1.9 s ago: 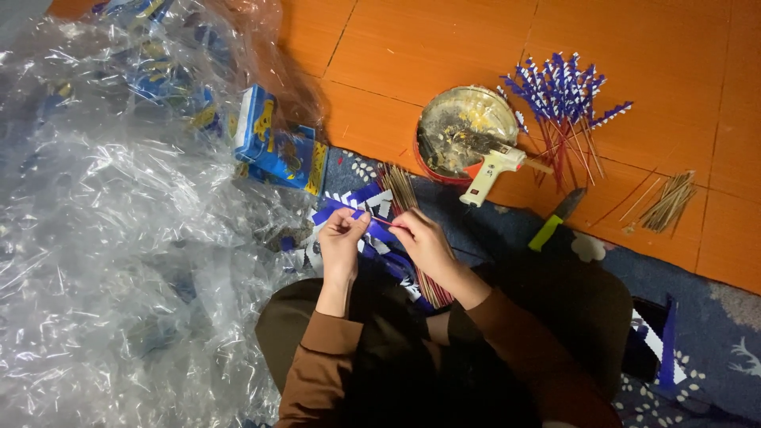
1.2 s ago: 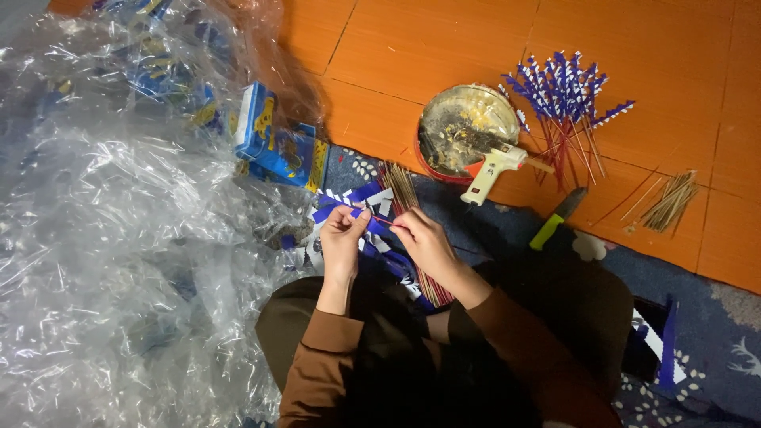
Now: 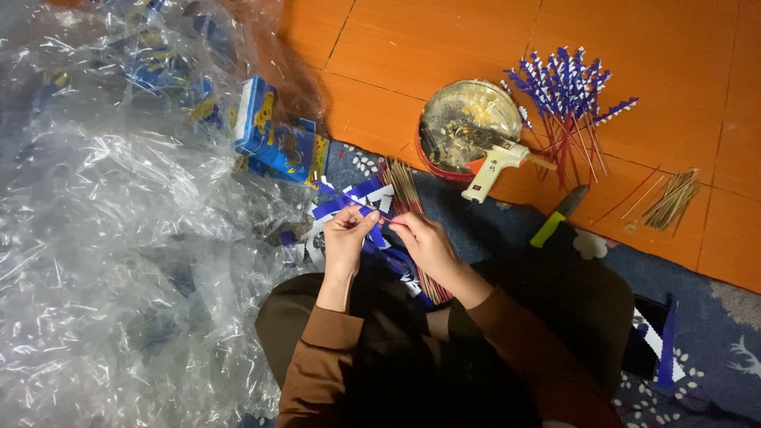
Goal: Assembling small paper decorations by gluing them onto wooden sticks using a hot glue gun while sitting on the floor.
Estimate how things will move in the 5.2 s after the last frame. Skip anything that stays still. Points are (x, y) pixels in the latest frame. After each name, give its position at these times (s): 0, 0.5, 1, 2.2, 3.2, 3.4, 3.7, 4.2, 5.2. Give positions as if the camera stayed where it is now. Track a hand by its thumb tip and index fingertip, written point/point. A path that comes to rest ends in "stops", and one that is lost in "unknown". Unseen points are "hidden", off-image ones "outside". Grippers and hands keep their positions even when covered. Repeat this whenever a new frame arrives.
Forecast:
cream hot glue gun: (496, 157) (496, 157) (496, 157) (496, 157) (451, 207) (441, 225) (438, 226) (438, 225) (497, 155)
red stick wound with blue and white paper: (357, 204) (359, 203) (355, 203) (354, 197) (339, 196) (337, 195) (337, 193) (336, 193) (358, 197)
left hand: (376, 215)/(370, 217) (385, 216)/(377, 219) (376, 211)/(371, 216) (372, 213)/(371, 213) (356, 198)/(354, 205) (354, 197)/(351, 204) (356, 197)/(354, 204) (356, 197)/(354, 205) (369, 201)/(369, 207)
right hand: (393, 226)/(391, 224) (392, 224)/(389, 226) (392, 226)/(392, 224) (403, 215)/(401, 215) (440, 234)/(444, 215) (433, 254)/(439, 234) (428, 254)/(432, 231) (430, 256)/(433, 236) (466, 188)/(493, 170)

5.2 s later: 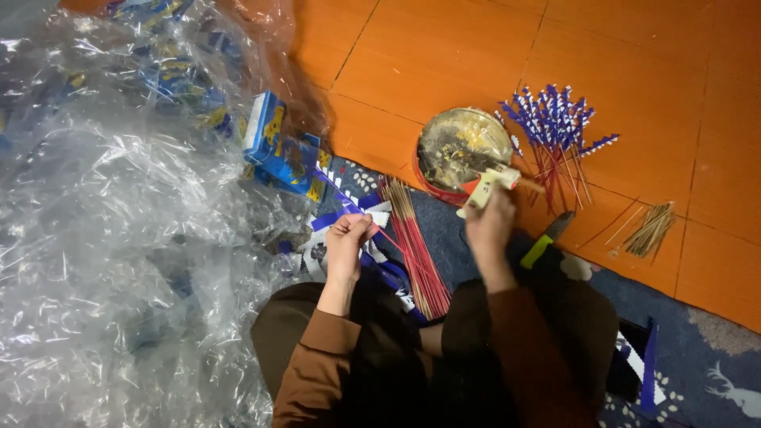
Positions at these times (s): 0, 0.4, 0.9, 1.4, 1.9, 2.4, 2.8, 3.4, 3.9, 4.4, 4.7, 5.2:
red stick wound with blue and white paper: (357, 210) (357, 209) (360, 211) (366, 210) (347, 205) (416, 124) (551, 144) hidden hidden hidden hidden hidden
blue and white fringed paper strip: hidden hidden hidden hidden hidden hidden hidden (373, 257) (385, 251) (385, 248) (356, 214) (339, 222)
left hand: (368, 215)/(367, 221) (370, 216)/(369, 221) (371, 219)/(370, 222) (378, 223)/(377, 222) (357, 212)/(358, 215) (349, 207)/(343, 207) (349, 214)/(347, 211) (348, 216)/(349, 212) (380, 252)/(382, 243) (384, 252)/(384, 241) (350, 213)/(345, 211) (327, 209)/(322, 204)
right hand: (460, 208)/(485, 192) (394, 246)/(396, 245) (399, 246)/(394, 242) (400, 246)/(397, 244) (393, 252)/(394, 246) (470, 212)/(466, 210) (547, 167)/(577, 159) (380, 259)/(382, 257) (384, 251)/(387, 244) (387, 246)/(388, 241) (416, 233)/(416, 231) (419, 234)/(421, 233)

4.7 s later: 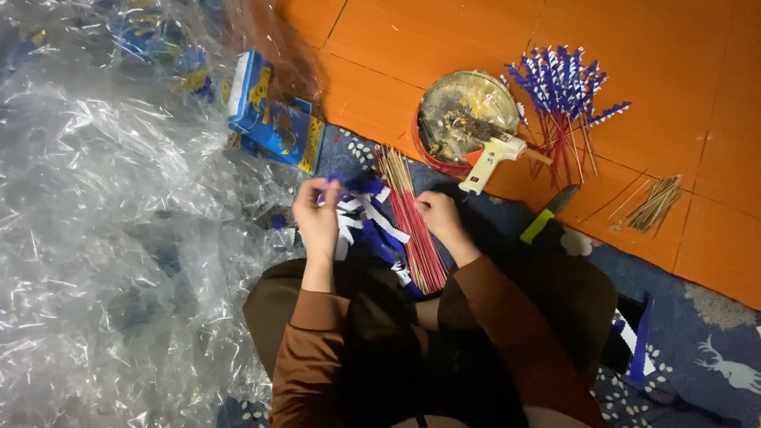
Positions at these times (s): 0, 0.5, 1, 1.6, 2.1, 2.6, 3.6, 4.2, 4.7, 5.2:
blue and white fringed paper strip: (348, 188) (331, 196) (352, 199) (350, 203) (346, 195) (359, 198) (370, 202) (371, 205) stops
thin red wooden stick: hidden hidden hidden (409, 201) (377, 200) (387, 199) (402, 211) (400, 212) (395, 211) (388, 210)
left hand: (343, 186)/(337, 185) (318, 183)/(312, 177) (344, 187)/(339, 183) (342, 184)/(338, 181) (337, 182)/(334, 178) (349, 185)/(348, 185) (379, 208)/(373, 197) (372, 203)/(371, 197) (369, 200)/(367, 200) (359, 193)/(359, 192)
right hand: (414, 206)/(414, 204) (417, 207)/(420, 206) (415, 207)/(417, 203) (409, 204)/(400, 194) (400, 213)/(387, 206) (387, 212)/(372, 195) (402, 206)/(373, 200) (402, 206)/(373, 200) (393, 215)/(374, 203) (385, 221)/(379, 197)

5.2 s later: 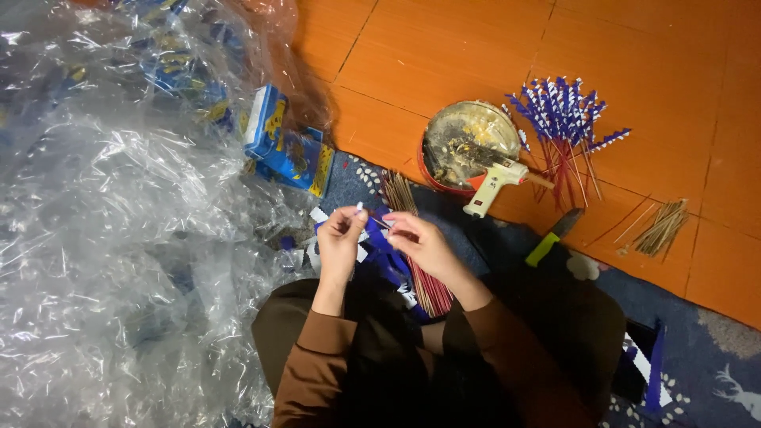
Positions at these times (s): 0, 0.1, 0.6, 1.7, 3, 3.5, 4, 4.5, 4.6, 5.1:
blue and white fringed paper strip: (372, 227) (366, 223) (367, 224) (365, 225) (367, 218) (369, 217) (368, 217) (366, 213) (366, 214) (360, 208)
thin red wooden stick: (394, 231) (387, 224) (387, 226) (382, 223) (380, 221) (378, 221) (377, 220) stops
right hand: (390, 241)/(385, 218) (390, 239)/(392, 228) (392, 232)/(396, 232) (393, 233)/(396, 232) (390, 233)/(391, 233) (393, 232)/(396, 232) (390, 234)/(393, 228) (392, 234)/(393, 233) stops

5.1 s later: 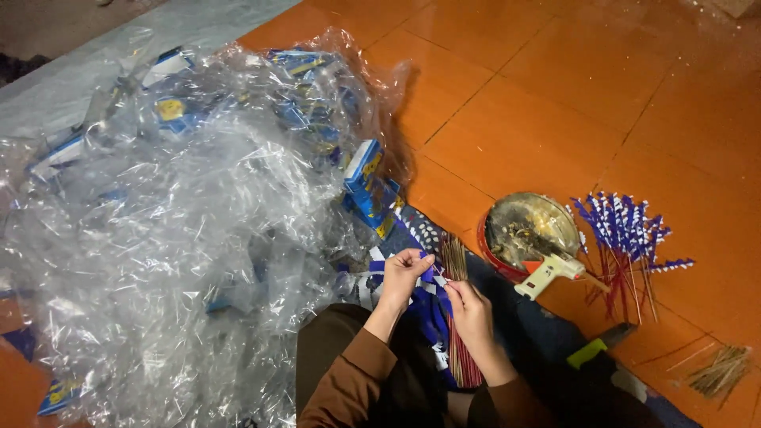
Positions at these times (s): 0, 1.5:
right hand: (445, 287)/(445, 287) (557, 266)/(549, 275)

